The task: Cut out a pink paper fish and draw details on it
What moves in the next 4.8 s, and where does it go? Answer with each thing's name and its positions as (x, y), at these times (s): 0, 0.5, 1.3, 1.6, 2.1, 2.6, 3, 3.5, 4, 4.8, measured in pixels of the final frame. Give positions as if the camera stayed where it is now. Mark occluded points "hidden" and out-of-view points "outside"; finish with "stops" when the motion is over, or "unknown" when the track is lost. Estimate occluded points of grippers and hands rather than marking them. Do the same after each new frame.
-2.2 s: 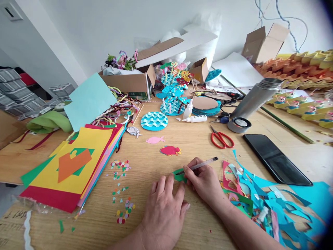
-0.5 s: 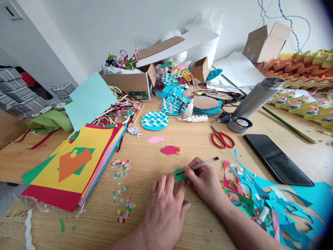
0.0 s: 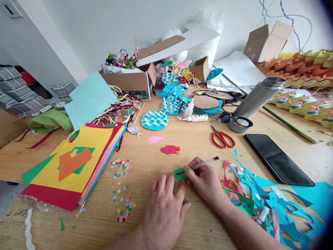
clear pen with black ends: (198, 165) (198, 166) (197, 166) (197, 166) (197, 166) (196, 167) (197, 167) (197, 166) (197, 167) (206, 167)

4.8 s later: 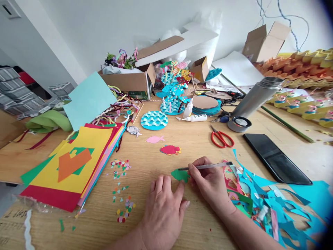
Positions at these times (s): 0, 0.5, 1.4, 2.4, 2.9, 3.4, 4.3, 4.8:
clear pen with black ends: (205, 167) (197, 166) stops

